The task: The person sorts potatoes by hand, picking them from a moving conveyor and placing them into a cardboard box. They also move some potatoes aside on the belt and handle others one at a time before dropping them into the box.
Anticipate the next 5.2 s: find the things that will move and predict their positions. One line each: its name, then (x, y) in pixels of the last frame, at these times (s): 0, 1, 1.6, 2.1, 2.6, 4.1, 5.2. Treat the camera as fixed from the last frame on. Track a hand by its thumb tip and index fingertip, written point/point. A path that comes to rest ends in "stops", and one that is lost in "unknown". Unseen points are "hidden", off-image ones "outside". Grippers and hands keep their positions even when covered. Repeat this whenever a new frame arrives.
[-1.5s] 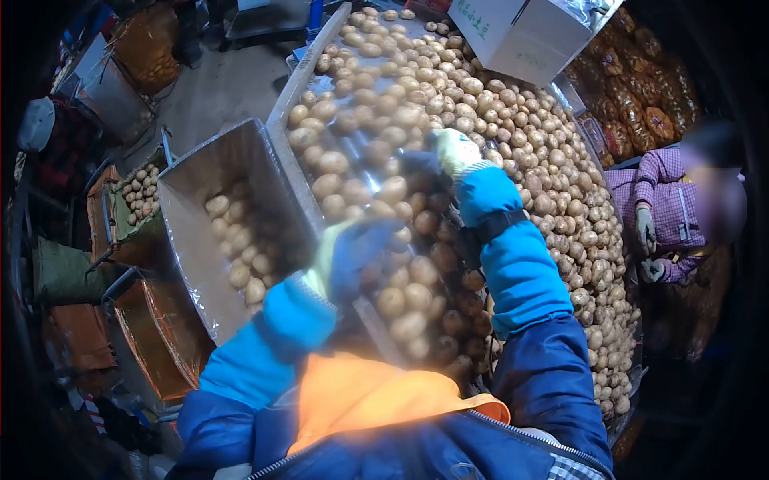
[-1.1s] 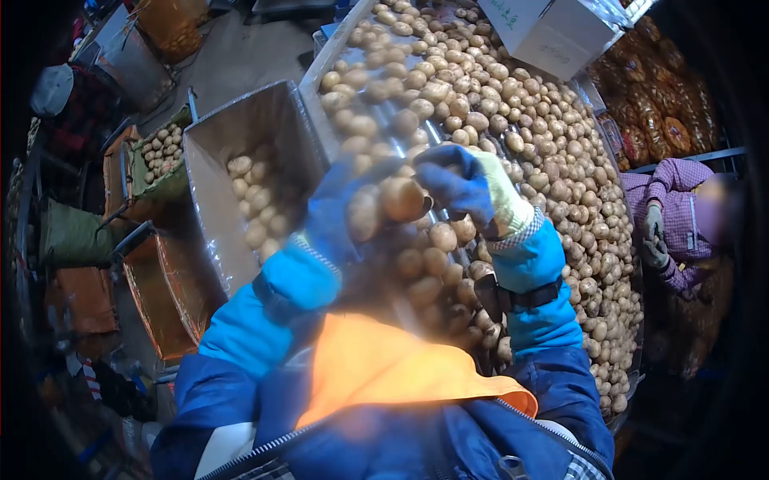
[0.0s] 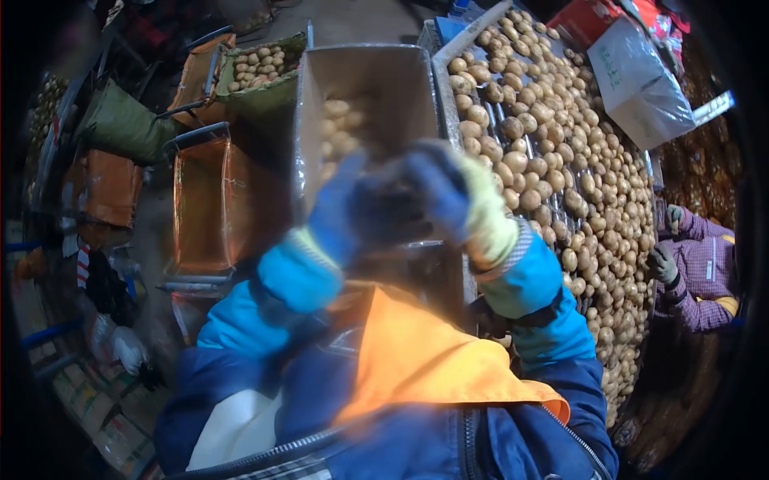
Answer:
left hand: (354, 150)/(398, 163) (262, 68)/(254, 66) (507, 226)/(526, 207) (519, 119)/(522, 104) (503, 241)/(520, 211) (537, 259)/(542, 252) (544, 245)/(554, 223)
right hand: (423, 165)/(417, 154) (533, 244)/(540, 232) (502, 325)/(533, 285) (578, 247)/(584, 237) (582, 221)/(599, 209) (576, 229)/(585, 223) (581, 252)/(587, 229)

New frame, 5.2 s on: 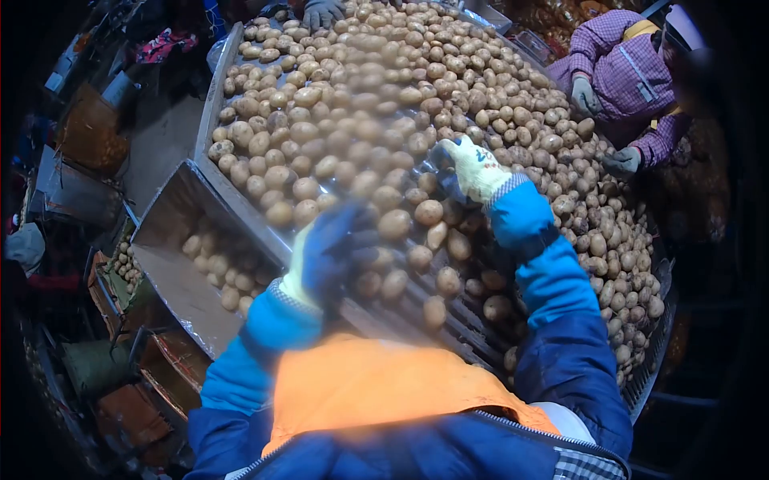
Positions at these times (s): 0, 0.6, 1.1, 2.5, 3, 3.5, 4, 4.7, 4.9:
handful of small potatoes: hidden (321, 243) (322, 243) (335, 243) (334, 245) (332, 247) (334, 236) (281, 256) (205, 282)
left hand: (359, 242)/(364, 204) (299, 205)/(332, 205) (299, 207)/(333, 209) (319, 216)/(353, 204) (320, 215)/(346, 216) (312, 220)/(351, 220) (321, 216)/(350, 203) (242, 234)/(278, 220) (167, 274)/(191, 252)
right hand: (448, 177)/(434, 150) (465, 169)/(464, 151) (458, 141)/(455, 132) (485, 161)/(473, 146) (461, 115)/(460, 99) (450, 119)/(441, 98) (445, 119)/(451, 101) (313, 243)/(304, 200) (354, 221)/(351, 188)

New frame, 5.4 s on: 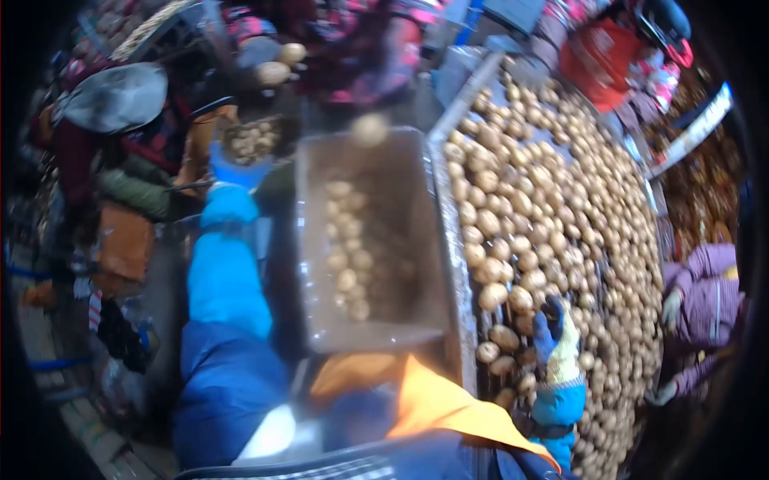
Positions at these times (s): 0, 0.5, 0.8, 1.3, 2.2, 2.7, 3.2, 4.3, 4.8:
large oval potato: hidden hidden hidden hidden (514, 301) (483, 287) hidden hidden hidden
large round potato: hidden hidden hidden hidden hidden (491, 318) (394, 247) hidden hidden
left hand: (220, 139)/(239, 136) (317, 242)/(336, 258) (455, 300)/(459, 304) (516, 328)/(515, 322) (506, 302)/(523, 286) (482, 266)/(510, 276) (375, 273)/(376, 242) (450, 289)/(455, 260) (497, 396)/(517, 382)
right hand: (537, 316)/(550, 297) (530, 342)/(551, 309) (550, 327)/(564, 297) (523, 284)/(533, 272) (549, 241)/(559, 233) (555, 292)/(554, 269) (532, 221)/(539, 207) (542, 402)/(570, 378) (515, 415)/(557, 393)

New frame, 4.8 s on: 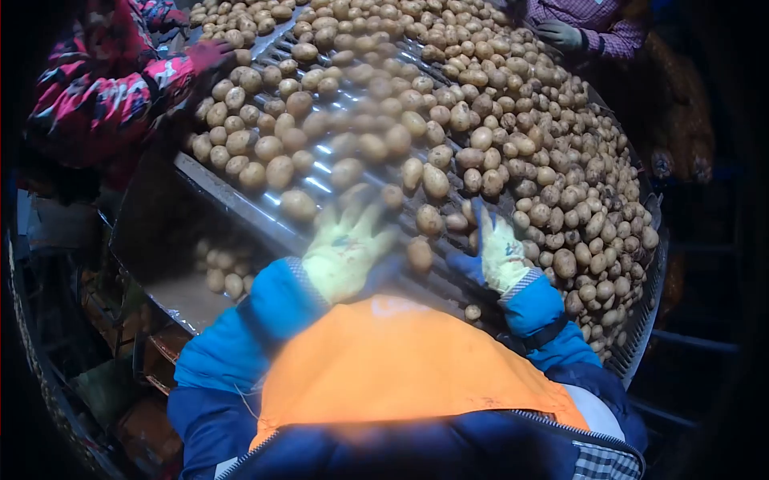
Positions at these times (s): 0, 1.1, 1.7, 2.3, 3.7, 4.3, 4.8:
left hand: (389, 266)/(397, 234) (293, 155)/(289, 119) (325, 184)/(313, 152) (314, 177)/(302, 153) (115, 304)/(128, 289) (402, 215)/(435, 191) (290, 201)/(306, 168)
right hand: (451, 257)/(475, 199) (525, 104)/(532, 108) (443, 115)/(464, 100) (389, 117)/(379, 105) (274, 254)/(254, 219) (478, 153)/(489, 135) (356, 223)/(354, 189)

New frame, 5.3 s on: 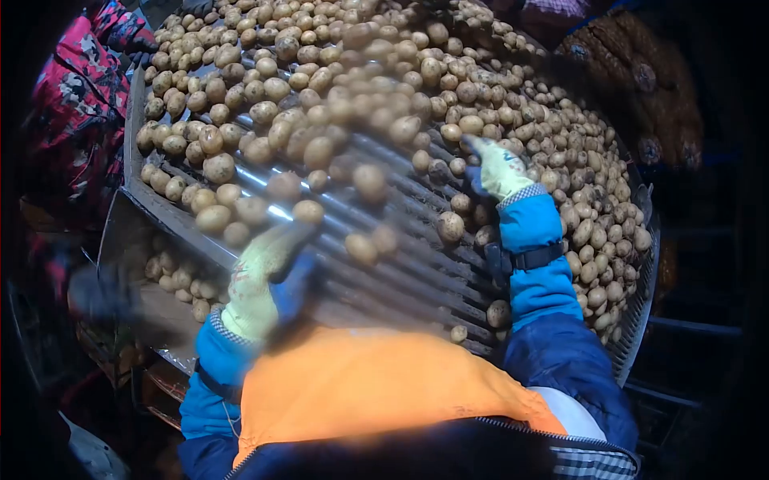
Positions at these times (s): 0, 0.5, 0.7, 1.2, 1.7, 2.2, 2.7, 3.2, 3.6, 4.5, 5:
handful of small potatoes: hidden hidden hidden hidden (297, 241) (287, 243) (311, 240) (272, 238) (268, 238) (232, 252) (218, 273)
left hand: (305, 253)/(308, 230) (325, 247)/(329, 227) (323, 245)/(328, 225) (287, 208)/(324, 192) (285, 230)/(297, 197) (285, 248)/(278, 195) (276, 212)/(304, 185) (235, 215)/(275, 195) (238, 217)/(278, 203) (192, 230)/(228, 214) (182, 272)/(206, 235)
right hand: (469, 172)/(466, 139) (450, 173)/(452, 136) (443, 168)/(446, 147) (375, 195)/(371, 162) (381, 159)/(387, 129) (402, 166)/(393, 143) (380, 175)/(380, 154) (352, 153)/(350, 122) (356, 153)/(345, 120) (304, 184)/(306, 163) (245, 284)/(216, 243)

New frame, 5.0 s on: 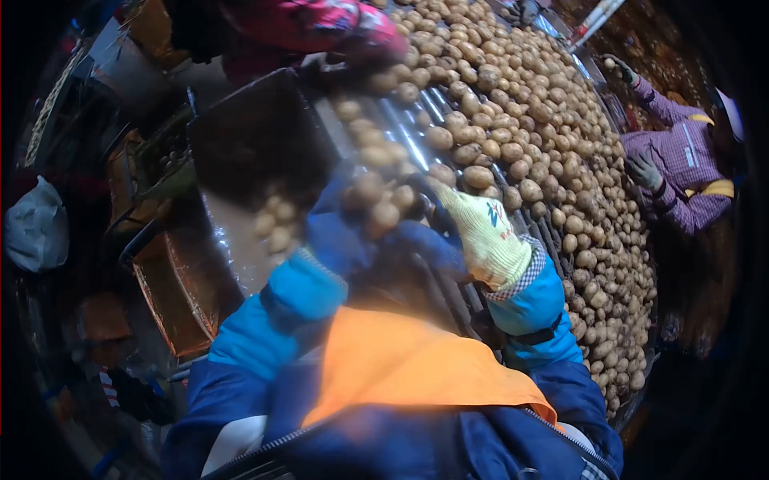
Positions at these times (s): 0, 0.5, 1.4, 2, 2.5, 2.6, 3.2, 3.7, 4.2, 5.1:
handful of small potatoes: (379, 202) (171, 177) hidden hidden hidden hidden hidden hidden hidden hidden
handful of small potatoes: hidden hidden hidden hidden (453, 221) (451, 224) (444, 221) (451, 219) (440, 233) (442, 225)
left hand: (351, 176)/(385, 166) (137, 176)/(156, 161) (468, 285)/(504, 280) (454, 208)/(469, 209) (464, 203)/(464, 204) (463, 209)/(460, 208) (447, 214)/(449, 200) (456, 197)/(462, 200) (439, 190)/(462, 163) (431, 229)/(440, 184)
right hand: (420, 226)/(416, 179) (422, 223)/(434, 173) (538, 312)/(556, 298) (584, 295)/(602, 288) (571, 270)/(586, 256) (587, 288)/(598, 286) (540, 288)/(553, 270) (543, 241)/(545, 229) (537, 224)/(540, 220) (468, 230)/(476, 215)

